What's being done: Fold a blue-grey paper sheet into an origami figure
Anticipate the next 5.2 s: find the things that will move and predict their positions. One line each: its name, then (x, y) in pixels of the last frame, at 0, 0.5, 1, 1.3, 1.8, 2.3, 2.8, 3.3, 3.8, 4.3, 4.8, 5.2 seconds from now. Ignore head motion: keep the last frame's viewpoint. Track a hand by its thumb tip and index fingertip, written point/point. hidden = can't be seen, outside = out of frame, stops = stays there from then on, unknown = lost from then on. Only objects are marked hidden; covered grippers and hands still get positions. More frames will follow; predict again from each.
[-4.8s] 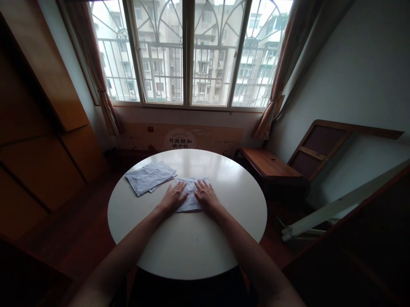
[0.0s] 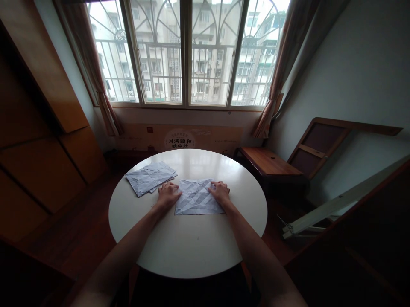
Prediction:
blue-grey paper sheet: (197, 197) (197, 197) (198, 198) (198, 197) (197, 198) (200, 195) (210, 168) (199, 184) (199, 195) stops
left hand: (181, 192)/(179, 188) (182, 193)/(180, 188) (183, 192)/(181, 184) (184, 194)/(182, 190) (184, 194)/(182, 190) (183, 193)/(182, 190) (181, 190)/(181, 189) (177, 184)/(178, 181) (190, 204)/(191, 192) stops
right hand: (209, 188)/(211, 182) (211, 188)/(215, 185) (211, 188)/(215, 185) (212, 186)/(218, 187) (211, 189)/(218, 188) (217, 186)/(215, 184) (229, 176)/(225, 170) (197, 197)/(195, 193) (193, 194)/(194, 183) (192, 192)/(197, 184) (201, 188)/(207, 182) (197, 189)/(200, 181)

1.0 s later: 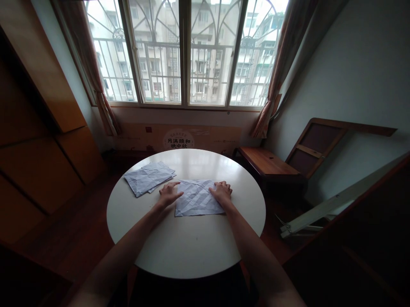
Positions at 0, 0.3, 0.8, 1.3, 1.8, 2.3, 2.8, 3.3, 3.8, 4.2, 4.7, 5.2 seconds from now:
blue-grey paper sheet: (197, 198) (197, 197) (196, 198) (199, 195) (209, 168) (198, 184) (198, 195) stops
left hand: (182, 192)/(180, 184) (183, 194)/(181, 191) (182, 194)/(181, 190) (182, 193)/(181, 190) (180, 190)/(180, 189) (176, 184)/(177, 181) (189, 204)/(190, 192) (189, 203)/(189, 190) (190, 203)/(189, 190) (190, 201)/(189, 190) (187, 198)/(189, 191) (187, 199)/(189, 191)
right hand: (210, 188)/(214, 185) (211, 187)/(217, 187) (209, 189)/(217, 188) (216, 186)/(214, 184) (228, 176)/(224, 170) (196, 197)/(194, 193) (192, 194)/(193, 183) (191, 193)/(196, 184) (200, 188)/(206, 182) (196, 190)/(199, 181) (202, 188)/(208, 183) (191, 195)/(194, 187)

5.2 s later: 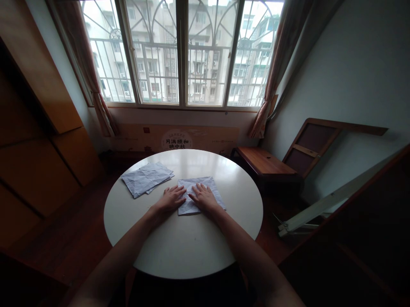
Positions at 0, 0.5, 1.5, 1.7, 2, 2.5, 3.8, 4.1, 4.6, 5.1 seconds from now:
right hand: (189, 195)/(192, 187) (200, 189)/(207, 183) (195, 192)/(199, 185) (205, 187)/(206, 183) (205, 186)/(205, 186) (190, 195)/(190, 188) (196, 193)/(197, 187) (193, 194)/(196, 186) (199, 189)/(205, 182) (193, 192)/(197, 185)

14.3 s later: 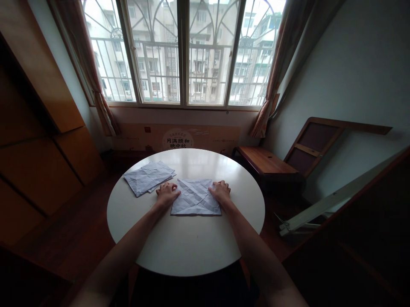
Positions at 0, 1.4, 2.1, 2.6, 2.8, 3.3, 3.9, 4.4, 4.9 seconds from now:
blue-grey paper sheet: (195, 197) (193, 190) (193, 191) (193, 190) (193, 190) (193, 188) (192, 185) (193, 182) (192, 186)
right hand: (209, 188)/(213, 184) (210, 185)/(211, 176) (210, 187)/(209, 187) (207, 188)/(206, 188) (206, 188)/(206, 188) (210, 186)/(208, 186) (207, 191)/(205, 189) (206, 187)/(209, 191) (208, 190)/(212, 191)

